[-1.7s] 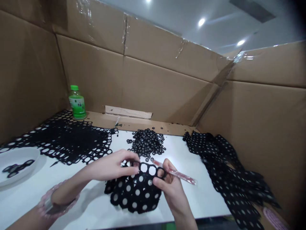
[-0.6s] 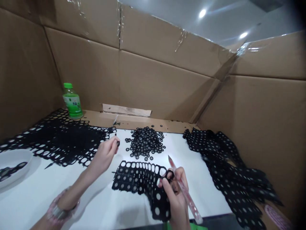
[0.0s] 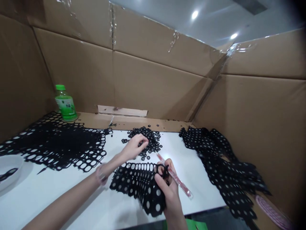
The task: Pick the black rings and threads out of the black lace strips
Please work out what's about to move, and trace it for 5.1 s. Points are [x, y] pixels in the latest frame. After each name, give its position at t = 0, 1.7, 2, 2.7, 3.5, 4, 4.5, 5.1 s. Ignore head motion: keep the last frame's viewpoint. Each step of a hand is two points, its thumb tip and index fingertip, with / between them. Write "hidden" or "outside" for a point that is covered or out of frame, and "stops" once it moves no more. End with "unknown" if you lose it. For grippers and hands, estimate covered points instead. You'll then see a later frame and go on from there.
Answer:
black perforated lace strip: [142, 185] [147, 184] [147, 185] [149, 195] [156, 190] [154, 194] [159, 193] [170, 193]
pink pen-shaped craft knife: [175, 175] [179, 172] [177, 173] [172, 187] [182, 175] [175, 181] [187, 188] [188, 178]
left hand: [147, 142]/[148, 143] [152, 146]/[152, 143] [146, 167]/[146, 169] [147, 173]/[140, 185] [157, 162]/[158, 166] [155, 183]/[143, 183] [137, 145]/[133, 156] [155, 165]/[151, 172]
right hand: [158, 173]/[164, 171] [164, 171]/[171, 169] [158, 172]/[166, 170] [155, 177]/[162, 178] [167, 172]/[173, 171] [156, 179]/[163, 175] [173, 181]/[173, 178] [182, 177]/[182, 176]

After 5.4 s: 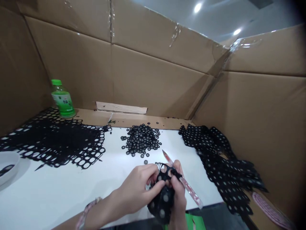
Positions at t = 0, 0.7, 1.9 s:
black perforated lace strip: [163, 195] [169, 200] [176, 196]
pink pen-shaped craft knife: [182, 180] [189, 180] [197, 177]
left hand: [162, 181]/[153, 186] [140, 138]/[138, 144] [146, 148]/[143, 158]
right hand: [171, 176]/[173, 174] [177, 184]/[183, 168] [189, 186]/[189, 166]

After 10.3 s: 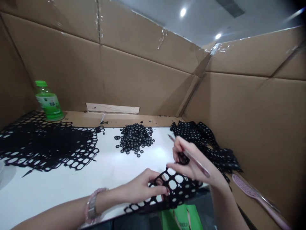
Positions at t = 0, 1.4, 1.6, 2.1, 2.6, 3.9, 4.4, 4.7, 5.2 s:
black perforated lace strip: [170, 190] [125, 193] [120, 205] [147, 192] [146, 181] [148, 179] [146, 180] stops
pink pen-shaped craft knife: [189, 156] [143, 197] [145, 196] [187, 185] [145, 155] [138, 167] [146, 165] [142, 167] [139, 171]
left hand: [169, 192]/[170, 191] [117, 186]/[116, 188] [130, 182]/[128, 177] [130, 179]/[125, 172] [119, 177]/[111, 182] [117, 173]/[111, 179] [124, 172]/[122, 172] [121, 176]/[121, 172] [120, 175]/[122, 171]
right hand: [169, 168]/[180, 156] [135, 197]/[137, 190] [136, 195]/[141, 190] [169, 190]/[177, 184] [148, 148]/[141, 151] [125, 168]/[131, 172] [135, 160]/[141, 164] [129, 169]/[135, 171] [127, 172]/[132, 175]

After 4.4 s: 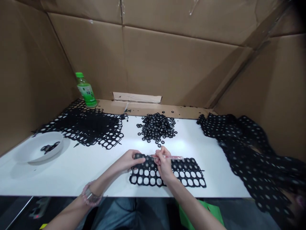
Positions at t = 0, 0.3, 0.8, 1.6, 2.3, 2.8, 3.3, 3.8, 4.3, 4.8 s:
pink pen-shaped craft knife: [167, 157] [164, 158] [160, 162] [169, 158] [172, 156] [177, 160] [174, 160] [177, 157] [179, 159] [171, 163]
left hand: [145, 159]/[143, 159] [142, 162]/[142, 159] [142, 162]/[143, 158] [147, 162]/[144, 167] [148, 160]/[148, 163] [152, 163]/[146, 165] [151, 163]/[148, 167] [151, 162]/[148, 164] [154, 163]/[149, 163] [155, 164]/[152, 167]
right hand: [156, 150]/[162, 156] [150, 158]/[156, 161] [148, 160]/[152, 164] [156, 159]/[161, 161] [159, 155]/[166, 158] [164, 157]/[170, 161] [160, 160]/[165, 163] [163, 156]/[169, 159] [164, 161]/[170, 163] [160, 162]/[164, 166]

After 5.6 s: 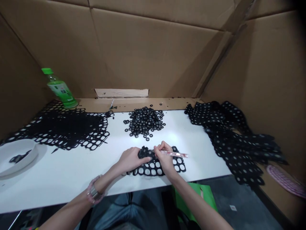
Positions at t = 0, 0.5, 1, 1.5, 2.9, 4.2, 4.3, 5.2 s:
pink pen-shaped craft knife: [172, 153] [167, 152] [173, 150] [174, 152] [168, 152] [170, 153] [169, 153] [180, 153]
small bunch of black rings: [144, 153] [141, 152] [141, 150] [145, 147] [143, 149] [147, 148] [146, 147] [151, 150]
left hand: [148, 157]/[140, 159] [146, 155]/[141, 157] [145, 153]/[144, 155] [147, 151]/[146, 151] [147, 154]/[146, 145] [153, 153]/[150, 143] [153, 153]/[150, 143] [155, 157]/[154, 142]
right hand: [154, 147]/[160, 153] [152, 152]/[157, 156] [156, 147]/[162, 152] [158, 149]/[163, 153] [154, 151]/[159, 155] [158, 152]/[162, 157] [159, 151]/[163, 156] [164, 147]/[169, 153]

